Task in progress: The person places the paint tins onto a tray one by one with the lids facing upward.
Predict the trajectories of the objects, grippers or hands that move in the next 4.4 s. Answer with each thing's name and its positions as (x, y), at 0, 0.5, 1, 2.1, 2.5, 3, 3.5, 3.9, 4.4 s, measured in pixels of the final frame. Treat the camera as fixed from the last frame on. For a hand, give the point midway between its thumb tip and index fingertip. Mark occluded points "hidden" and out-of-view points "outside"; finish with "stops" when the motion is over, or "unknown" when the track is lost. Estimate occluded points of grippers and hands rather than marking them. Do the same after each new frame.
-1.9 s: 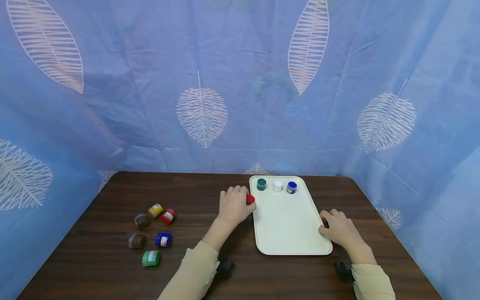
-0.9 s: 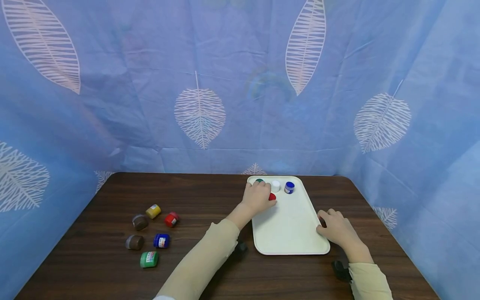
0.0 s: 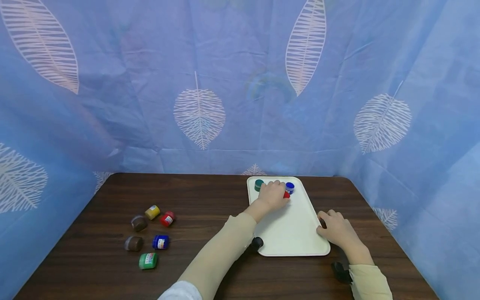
red paint tin: (286, 197) (294, 196) (296, 199) stops
left hand: (291, 195) (298, 195) (301, 197) (296, 200) (288, 203) (271, 209) (246, 209) (225, 204) (199, 205)

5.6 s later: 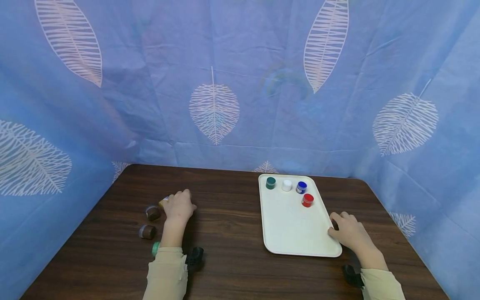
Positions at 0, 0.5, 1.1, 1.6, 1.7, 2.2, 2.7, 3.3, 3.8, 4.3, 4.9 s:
red paint tin: hidden (198, 197) (216, 194) (232, 195) (237, 196) (261, 192) (281, 191) (294, 193) (293, 197) stops
left hand: (198, 202) (207, 197) (224, 193) (241, 193) (246, 193) (269, 191) (290, 192) (302, 194) (302, 198) (303, 201) (303, 197)

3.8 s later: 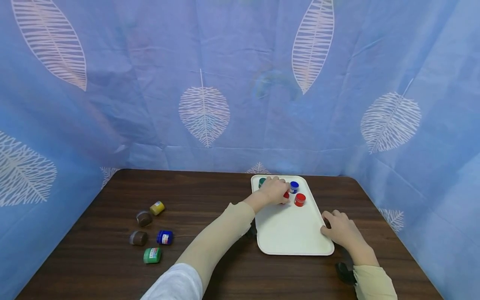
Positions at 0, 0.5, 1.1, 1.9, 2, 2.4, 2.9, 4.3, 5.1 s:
left hand: (294, 198) (295, 200) (295, 196) (277, 196) (273, 197) (257, 205) (233, 214) (172, 238) (157, 255)

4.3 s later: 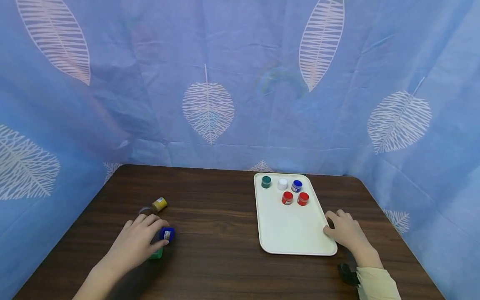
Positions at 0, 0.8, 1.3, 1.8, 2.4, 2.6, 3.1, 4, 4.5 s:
light green paint tin: (157, 253) (155, 249) (156, 247) (147, 252) (148, 248) (151, 243) (170, 232) (209, 215) (226, 202)
left hand: (174, 235) (159, 252) (161, 251) (163, 248) (159, 251) (164, 246) (182, 232) (220, 213) (236, 202)

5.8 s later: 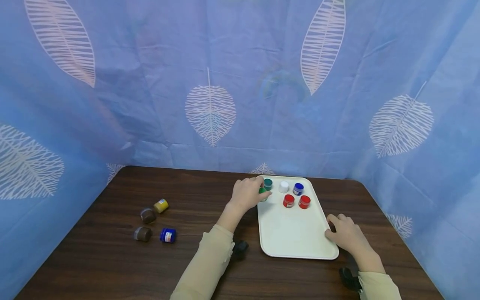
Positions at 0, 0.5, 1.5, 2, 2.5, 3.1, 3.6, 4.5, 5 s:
light green paint tin: (263, 193) (269, 197) stops
left hand: (272, 192) (277, 196) (280, 199) (278, 194) (270, 198) (251, 208) (226, 214) (185, 222) (175, 234)

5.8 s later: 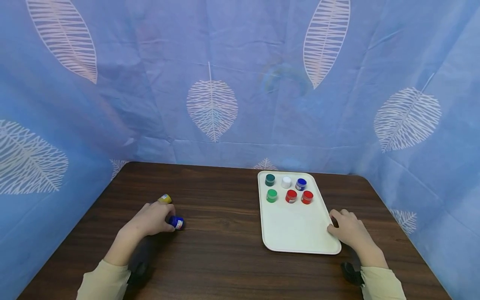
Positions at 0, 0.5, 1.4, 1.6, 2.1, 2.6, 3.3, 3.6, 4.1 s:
blue paint tin: (177, 223) (183, 216) (204, 215) (212, 215) (233, 211) (255, 210) (283, 209) (296, 209) (311, 210)
left hand: (180, 225) (189, 216) (211, 216) (220, 214) (241, 211) (263, 210) (291, 208) (303, 208) (317, 209)

